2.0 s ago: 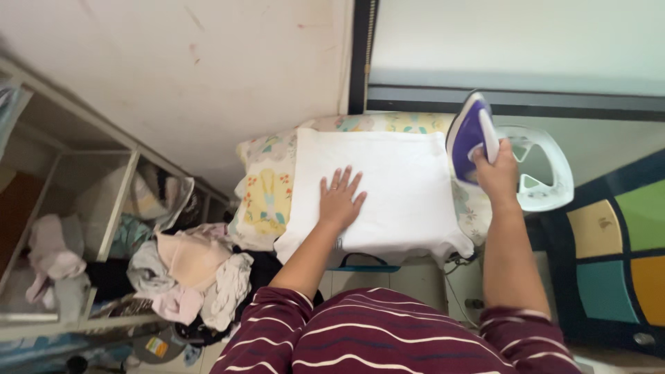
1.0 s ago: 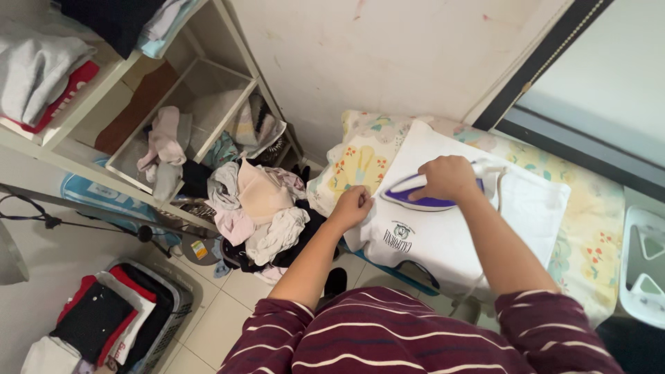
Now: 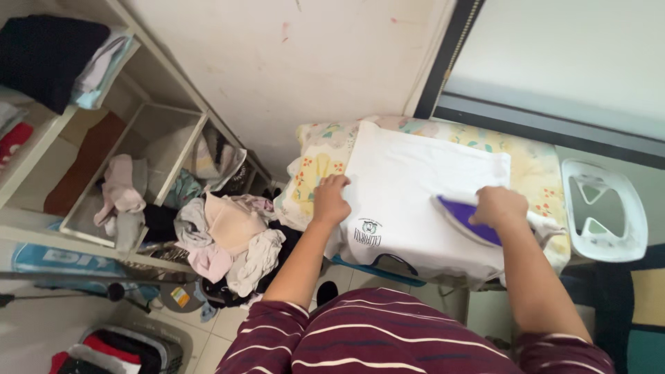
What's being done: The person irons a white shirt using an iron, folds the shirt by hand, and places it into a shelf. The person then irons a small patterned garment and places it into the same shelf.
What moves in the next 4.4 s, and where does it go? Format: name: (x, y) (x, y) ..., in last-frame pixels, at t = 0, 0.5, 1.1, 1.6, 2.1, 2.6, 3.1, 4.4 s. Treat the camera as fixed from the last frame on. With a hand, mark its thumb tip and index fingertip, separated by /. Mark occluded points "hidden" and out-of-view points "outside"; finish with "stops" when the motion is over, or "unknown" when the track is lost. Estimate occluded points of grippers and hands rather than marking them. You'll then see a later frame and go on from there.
purple and white iron: (480, 219) (451, 177) (384, 120) (383, 124) (478, 185) (459, 132) (475, 210) (520, 213)
left hand: (341, 200)/(345, 186) (368, 187)/(359, 163) (353, 180)/(353, 158) (351, 179)/(349, 157) (355, 176)/(351, 156) (370, 165)/(361, 143) (371, 165)/(361, 142) (389, 184)/(378, 156)
right hand: (470, 228)/(475, 206) (425, 171)/(451, 166) (370, 144)/(390, 126) (375, 140)/(387, 124) (458, 201)/(471, 184) (433, 144)/(457, 137) (445, 238)/(452, 223) (474, 223)/(488, 217)

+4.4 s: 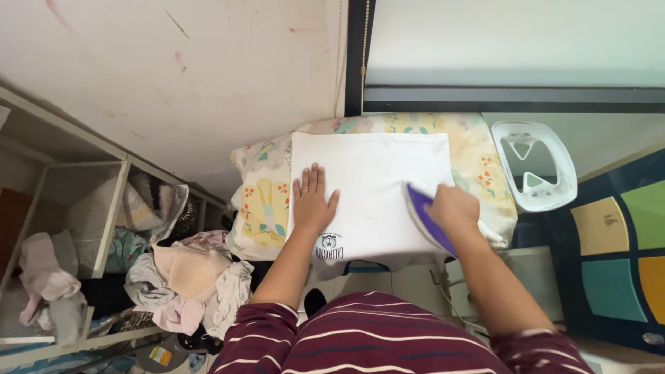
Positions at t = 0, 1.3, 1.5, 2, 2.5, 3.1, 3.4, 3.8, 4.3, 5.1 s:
purple and white iron: (436, 218) (533, 152) (535, 155) (505, 155) (505, 155) (505, 155) (505, 155) (505, 155) (505, 155) (510, 148)
white T-shirt with navy trim: (372, 195) (372, 195) (372, 195) (365, 194) (331, 205) (372, 246) (385, 195) (373, 198) (368, 200) (367, 201)
left hand: (337, 193)/(319, 168) (331, 188)/(315, 167) (331, 189)/(315, 169) (360, 200)/(352, 186) (355, 203)/(361, 188) (286, 254)/(302, 210) (274, 134)/(275, 137) (312, 218)/(292, 209) (298, 212)/(285, 193) (378, 213)/(371, 188)
right hand: (424, 212)/(435, 202) (504, 144)/(519, 147) (503, 148)/(519, 149) (426, 193)/(441, 178) (393, 202)/(386, 170) (432, 241)/(415, 219) (428, 136)/(444, 110) (432, 207)/(450, 201) (438, 209)/(446, 192) (500, 158)/(530, 149)

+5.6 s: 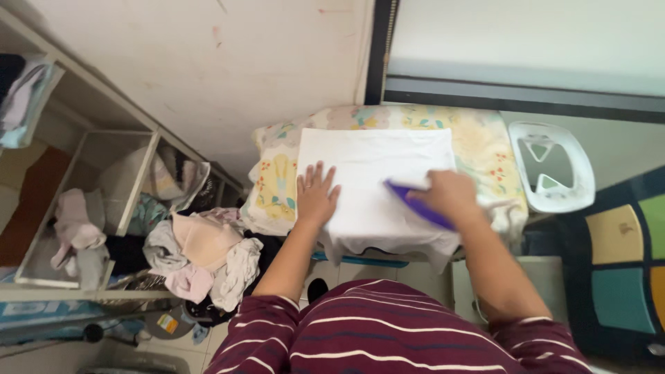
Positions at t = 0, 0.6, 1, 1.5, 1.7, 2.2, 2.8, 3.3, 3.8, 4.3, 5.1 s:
purple and white iron: (431, 205) (294, 164) (284, 142) (353, 197) (377, 172) (355, 131) (392, 193) (423, 133) (436, 194) (359, 191) (469, 167)
left hand: (338, 187)/(333, 168) (302, 192)/(292, 172) (300, 192)/(291, 173) (305, 196)/(297, 170) (329, 174)/(320, 154) (325, 169)/(314, 149) (324, 169)/(313, 148) (345, 173)/(336, 153) (347, 173)/(339, 151) (297, 182)/(302, 171) (315, 188)/(300, 169)
right hand: (408, 197)/(429, 182) (328, 174)/(333, 153) (313, 139)/(330, 125) (395, 213)/(399, 195) (403, 178)/(421, 163) (370, 153)/(382, 132) (414, 227)/(415, 210) (418, 143)/(438, 138) (433, 231)/(433, 213) (360, 214)/(372, 200) (465, 172)/(488, 158)

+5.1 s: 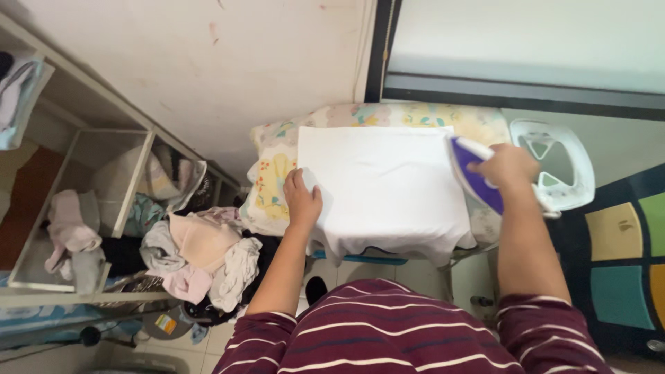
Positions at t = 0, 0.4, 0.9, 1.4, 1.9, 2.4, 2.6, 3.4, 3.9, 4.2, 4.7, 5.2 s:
purple and white iron: (486, 175) (568, 143) (535, 152) stops
white T-shirt with navy trim: (382, 187) (382, 187) (380, 186) (389, 198) (421, 189) (378, 206) (384, 199) (409, 216) (381, 179) (382, 178) (380, 189) (376, 192)
left hand: (316, 188)/(300, 169) (349, 186)/(330, 164) (342, 190)/(337, 174) (387, 171)/(393, 141) (395, 200)/(397, 188) (328, 184)/(308, 180) (348, 166)/(332, 140) (307, 207)/(311, 198) (307, 162)/(291, 163) (325, 187)/(306, 179) (310, 181)/(281, 174) (365, 191)/(366, 174)
right hand: (467, 169)/(490, 154) (517, 139)/(525, 139) (442, 191)/(465, 183) (416, 174)/(415, 159) (505, 113)/(510, 110) (415, 175)/(419, 155) (438, 202)/(456, 182) (519, 193)/(509, 182) (444, 167)/(452, 159) (438, 186)/(459, 181) (455, 186)/(481, 179) (382, 204)/(380, 184)

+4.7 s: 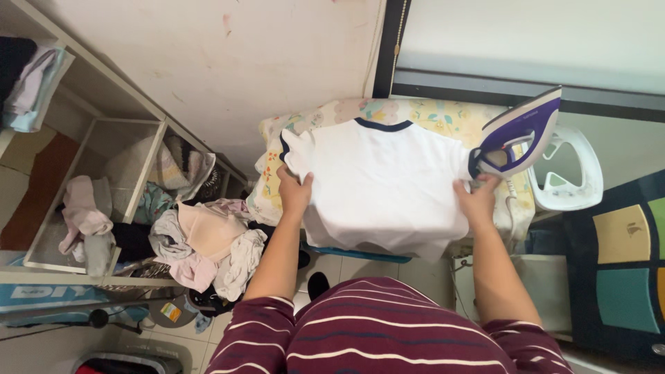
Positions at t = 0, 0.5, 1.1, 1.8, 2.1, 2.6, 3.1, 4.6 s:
purple and white iron: (519, 135) (519, 135) (519, 125) (332, 188) (316, 147) (314, 167) (403, 172) (420, 174)
left hand: (313, 174)/(285, 166) (367, 186)/(368, 168) (376, 193)/(373, 169) (303, 173)/(299, 157) (293, 177)/(288, 160) (294, 178)/(289, 159) (337, 174)/(326, 151) (341, 173)/(331, 150)
right hand: (457, 184)/(484, 178) (383, 199)/(382, 179) (510, 140)/(543, 133) (354, 193)/(372, 173) (348, 166)/(360, 143) (354, 186)/(355, 164) (406, 189)/(415, 169) (415, 185)/(416, 162)

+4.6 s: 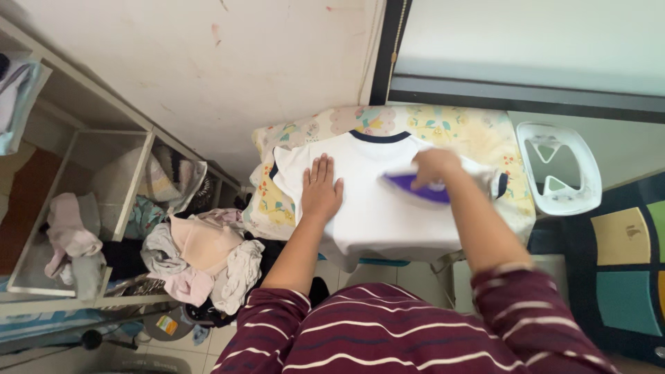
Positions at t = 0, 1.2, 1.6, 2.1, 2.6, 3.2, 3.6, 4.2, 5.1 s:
purple and white iron: (426, 185) (537, 124) stops
white T-shirt with navy trim: (379, 195) (389, 193) (397, 202) (396, 170) (399, 161) (396, 118) (414, 112) (401, 175) (396, 175)
left hand: (340, 180)/(330, 157) (341, 161)/(331, 155) (345, 160)/(337, 158) (312, 175)/(301, 168) (308, 173)/(318, 165) (302, 75)/(310, 61) (294, 142)/(303, 124) (309, 236)/(328, 237) (317, 194)/(303, 187)
right hand: (416, 191)/(416, 167) (505, 160)/(545, 163) (470, 211)/(486, 202) (410, 135)/(427, 103) (399, 208)/(403, 202) (478, 108)/(477, 89) (521, 161)/(508, 153) (492, 252)/(489, 244) (483, 198)/(498, 192)

